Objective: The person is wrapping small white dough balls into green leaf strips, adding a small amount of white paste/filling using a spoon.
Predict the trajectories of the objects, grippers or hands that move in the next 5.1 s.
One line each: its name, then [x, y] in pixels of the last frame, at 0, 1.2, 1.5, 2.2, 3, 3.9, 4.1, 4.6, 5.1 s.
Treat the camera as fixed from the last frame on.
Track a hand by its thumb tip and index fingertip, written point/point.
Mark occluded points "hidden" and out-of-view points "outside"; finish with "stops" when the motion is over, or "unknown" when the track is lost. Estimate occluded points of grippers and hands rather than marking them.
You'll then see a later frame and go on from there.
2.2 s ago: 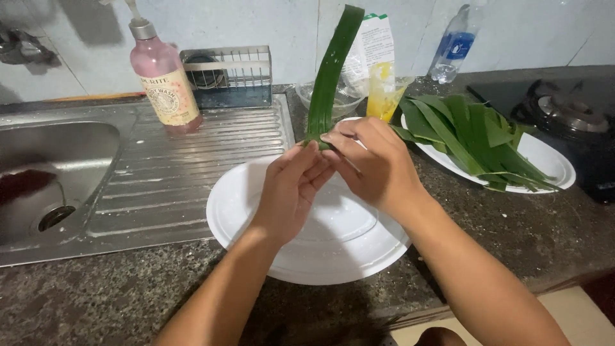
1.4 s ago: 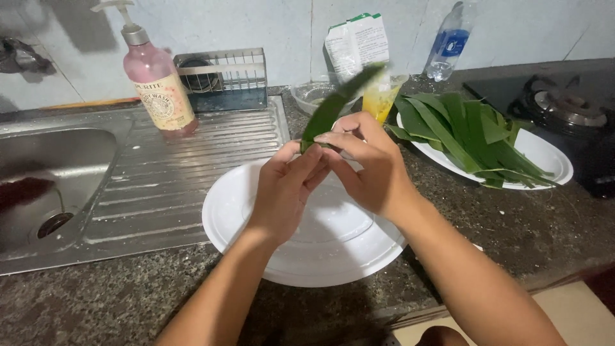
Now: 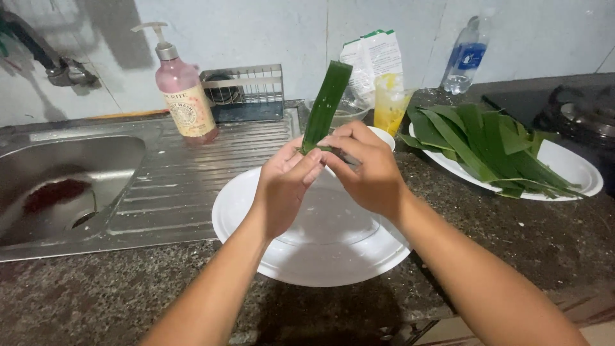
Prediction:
green leaf strip wrap: [324, 111] [313, 116] [324, 120] [315, 119] [310, 123] [314, 128] [312, 133] [315, 126] [314, 133]
left hand: [321, 146]/[321, 134] [313, 141]/[314, 134] [326, 141]/[322, 125] [314, 148]/[314, 141] [311, 142]/[314, 141] [314, 141]/[315, 139] [309, 142]/[312, 139] [314, 151]/[312, 137] [323, 141]/[318, 122]

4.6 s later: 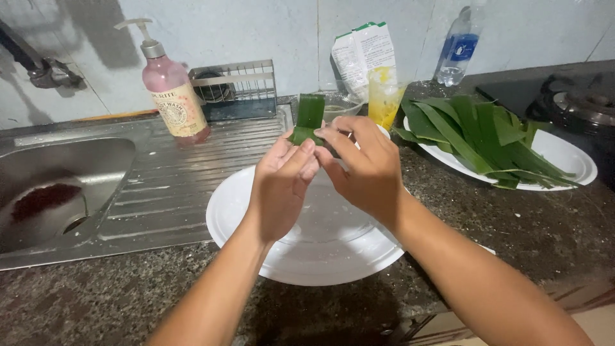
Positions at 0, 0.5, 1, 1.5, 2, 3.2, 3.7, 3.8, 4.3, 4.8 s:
green leaf strip wrap: [308, 121] [308, 128] [308, 135] [298, 145] [295, 146] [299, 137] [303, 146] [304, 147] [305, 146] [304, 158]
left hand: [308, 146]/[306, 132] [317, 136]/[312, 116] [312, 142]/[309, 136] [306, 135]/[303, 137] [296, 134]/[304, 146] [296, 130]/[303, 126] [307, 139]/[315, 133] [306, 136]/[319, 132] [303, 140]/[322, 147] [305, 142]/[321, 154]
right hand: [317, 143]/[320, 132] [313, 144]/[318, 135] [311, 142]/[324, 113] [306, 160]/[304, 136] [303, 162]/[294, 143] [316, 155]/[306, 137] [320, 157]/[305, 145] [321, 160]/[306, 147] [321, 158]/[309, 147] [316, 176]/[315, 142]

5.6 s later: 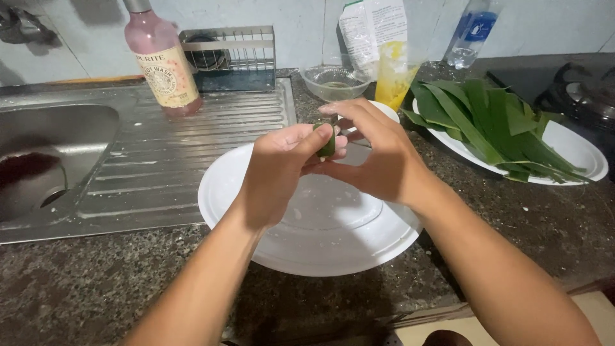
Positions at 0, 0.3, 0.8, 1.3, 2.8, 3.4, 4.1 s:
right hand: [315, 170]/[319, 110] [320, 168]/[320, 112] [323, 169]/[319, 123] [322, 168]/[322, 126] [329, 158]/[332, 121] [333, 157]/[335, 122] [334, 172]/[334, 105]

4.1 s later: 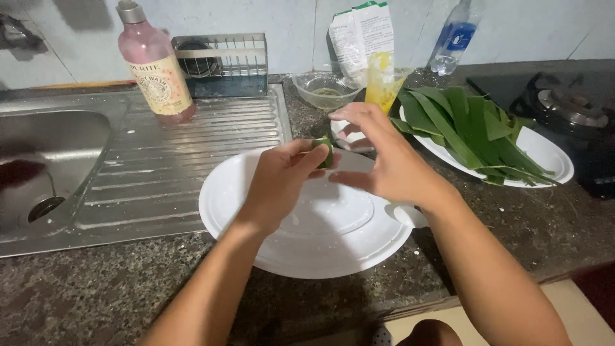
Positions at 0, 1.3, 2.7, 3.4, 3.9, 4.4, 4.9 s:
green leaf strip wrap: [324, 152] [320, 151] [325, 158] [325, 202] [305, 216] [270, 184] [217, 165]
large white oval plate: [307, 210] [307, 210] [307, 210] [307, 210] [307, 210] [307, 210] [308, 172]
left hand: [333, 143]/[335, 149] [323, 145]/[331, 160] [328, 156]/[338, 157] [328, 192]/[336, 197] [314, 209]/[305, 208] [273, 181]/[284, 185] [218, 165]/[229, 163]
right hand: [331, 181]/[331, 119] [339, 181]/[325, 156] [332, 170]/[334, 138] [336, 219]/[307, 164] [321, 225]/[297, 170] [363, 182]/[357, 169] [372, 239]/[370, 188]

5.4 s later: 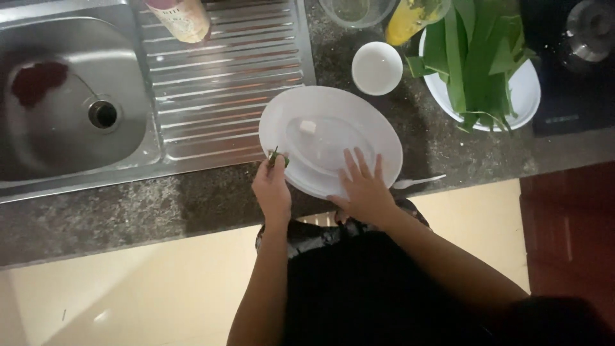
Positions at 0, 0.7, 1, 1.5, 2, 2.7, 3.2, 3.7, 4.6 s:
green leaf strip wrap: [277, 160] [294, 160] [292, 159] [302, 162] [321, 149] [312, 137] [306, 130] [292, 149] [289, 145]
white plastic spoon: [415, 182] [412, 190] [420, 183] [412, 163] [415, 159] [415, 159] [415, 159] hidden hidden
white flour bag with green edge: outside outside outside outside outside outside [420, 37] [424, 158] [395, 134]
left hand: [281, 154]/[274, 154] [297, 158]/[300, 152] [293, 159]/[297, 153] [303, 163]/[307, 157] [322, 152]/[321, 148] [311, 135]/[310, 130] [303, 129]/[307, 125] [290, 148]/[294, 144] [287, 143]/[291, 138]
right hand: [328, 198]/[341, 170] [425, 189]/[426, 172] [443, 178]/[441, 166] [433, 153]/[430, 146] [521, 9]/[499, 19] outside unknown

